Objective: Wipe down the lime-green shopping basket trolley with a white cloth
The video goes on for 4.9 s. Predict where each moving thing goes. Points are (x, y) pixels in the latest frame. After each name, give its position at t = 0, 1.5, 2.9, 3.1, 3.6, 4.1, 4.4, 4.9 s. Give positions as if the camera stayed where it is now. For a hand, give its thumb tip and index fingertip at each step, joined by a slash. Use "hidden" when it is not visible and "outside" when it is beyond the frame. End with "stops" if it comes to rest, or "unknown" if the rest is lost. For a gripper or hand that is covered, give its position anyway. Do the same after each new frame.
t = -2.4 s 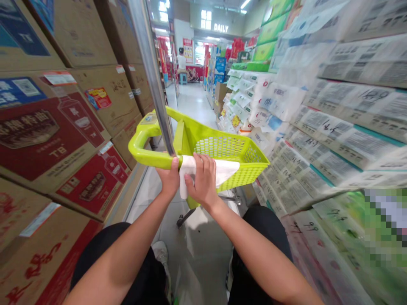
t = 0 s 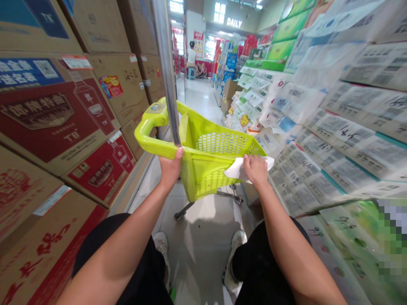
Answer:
white cloth: (248, 167) (219, 168) (250, 169) (249, 170) (221, 170) (229, 171) (217, 171) (244, 173)
left hand: (182, 148)/(178, 148) (177, 150)/(175, 150) (169, 145)/(166, 144) (177, 146)/(175, 147) (174, 145)/(174, 147) (179, 148)/(179, 149) (177, 147)/(177, 149) (173, 148)/(173, 149)
right hand: (244, 157)/(244, 162) (205, 161)/(206, 159) (236, 167)/(237, 164) (229, 164)/(231, 163) (210, 167)/(210, 154) (218, 164)/(216, 160) (204, 160)/(203, 157) (231, 167)/(237, 169)

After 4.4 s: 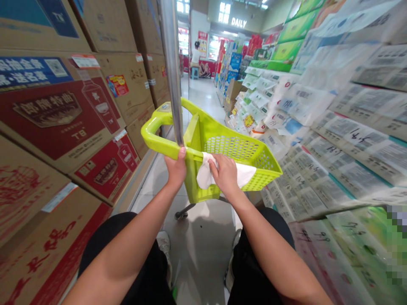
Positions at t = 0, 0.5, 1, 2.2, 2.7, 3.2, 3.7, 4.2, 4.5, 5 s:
lime-green shopping trolley: (210, 151) (209, 152) (214, 152) (209, 151) (209, 151) (215, 152) (208, 153) (219, 153) (214, 151) (210, 154)
white cloth: (223, 172) (249, 175) (230, 172) (225, 170) (255, 172) (233, 173) (245, 172) (236, 175) (229, 172) (254, 176)
left hand: (183, 147)/(183, 149) (180, 148)/(179, 149) (188, 148)/(188, 151) (182, 150)/(181, 150) (181, 149)/(178, 148) (189, 153)/(186, 152) (184, 149)/(182, 150) (197, 156)/(192, 155) (188, 151)/(186, 151) (181, 150)/(180, 149)
right hand: (210, 161)/(209, 158) (236, 169)/(242, 171) (210, 160)/(219, 164) (206, 158)/(216, 163) (241, 166)/(251, 169) (217, 161)/(225, 168) (228, 163)/(237, 169) (219, 163)/(227, 169) (210, 161)/(217, 164) (238, 168)/(246, 171)

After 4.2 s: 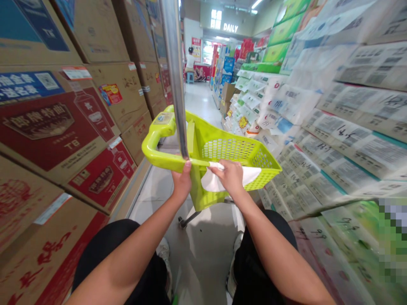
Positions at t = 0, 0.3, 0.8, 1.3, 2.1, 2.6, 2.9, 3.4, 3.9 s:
lime-green shopping trolley: (210, 156) (206, 154) (202, 157) (206, 154) (210, 157) (206, 155) (204, 154) (201, 153) (199, 155)
white cloth: (229, 176) (222, 174) (248, 176) (220, 174) (226, 177) (241, 176) (251, 172) (213, 171) (236, 172)
left hand: (187, 160)/(184, 159) (178, 155)/(178, 155) (172, 154)/(172, 154) (178, 156)/(177, 156) (182, 159)/(181, 157) unknown
right hand: (211, 165)/(220, 171) (202, 164)/(210, 166) (231, 169)/(239, 172) (200, 164)/(206, 167) (206, 166)/(214, 170) (229, 168)/(233, 171) (246, 163)/(246, 170) (202, 162)/(204, 164) (228, 167)/(235, 168)

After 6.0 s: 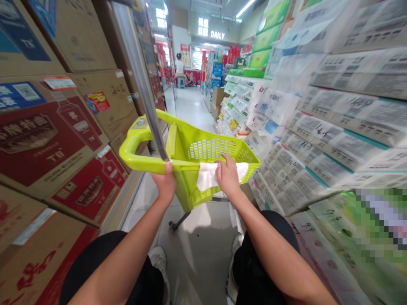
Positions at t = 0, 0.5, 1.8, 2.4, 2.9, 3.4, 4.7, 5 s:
white cloth: (220, 174) (228, 174) (229, 174) (217, 173) (212, 175) (202, 173) (235, 174) (212, 174)
left hand: (170, 162)/(167, 162) (164, 158)/(162, 158) (163, 159)/(161, 159) (162, 156)/(160, 156) (164, 160)/(165, 160) (165, 159)/(165, 160) (153, 156)/(156, 155) (163, 159)/(163, 158)
right hand: (220, 165)/(216, 163) (225, 166)/(224, 162) (218, 171)/(224, 167) (210, 170)/(214, 166) (201, 171)/(206, 169) (194, 171)/(198, 165) (231, 167)/(233, 166) (199, 175)/(205, 160)

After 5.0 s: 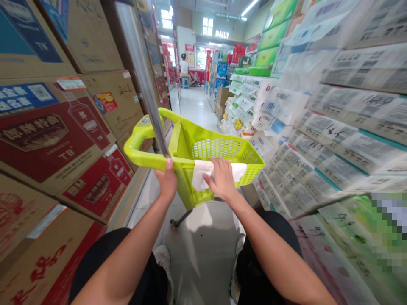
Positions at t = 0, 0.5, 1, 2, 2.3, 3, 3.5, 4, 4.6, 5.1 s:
lime-green shopping trolley: (197, 157) (191, 157) (196, 155) (200, 157) (198, 156) (201, 151) (192, 159) (186, 156) (181, 158) (181, 158)
white cloth: (217, 174) (225, 172) (214, 172) (219, 174) (210, 174) (224, 181) (230, 173) (218, 176) (197, 180) (203, 151)
left hand: (169, 158)/(168, 158) (156, 153)/(159, 153) (166, 157)/(169, 159) (174, 160)/(175, 162) (171, 161)/(174, 161) (191, 159)/(171, 153) (183, 158)/(178, 150) (199, 171)/(204, 177) (181, 156)/(181, 164) (165, 126)/(170, 128)
right hand: (204, 174)/(210, 160) (219, 170)/(220, 159) (201, 171)/(208, 158) (211, 169)/(212, 164) (206, 168)/(205, 164) (226, 182)/(219, 173) (246, 164)/(241, 164) (236, 162)/(225, 160) (207, 188)/(206, 172) (233, 133)/(230, 133)

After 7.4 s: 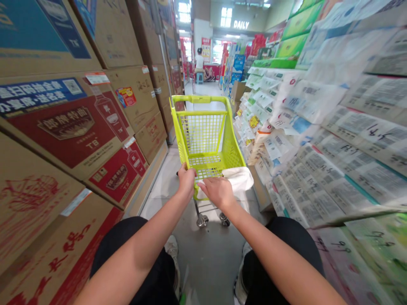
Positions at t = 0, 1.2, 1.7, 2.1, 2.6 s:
left hand: (195, 172)/(194, 164) (187, 170)/(188, 163) (191, 174)/(193, 166) (197, 178)/(197, 166) (193, 171)/(196, 161)
right hand: (199, 183)/(207, 187) (213, 179)/(217, 185) (212, 180)/(216, 187) (207, 185)/(211, 193) (222, 179)/(225, 186)

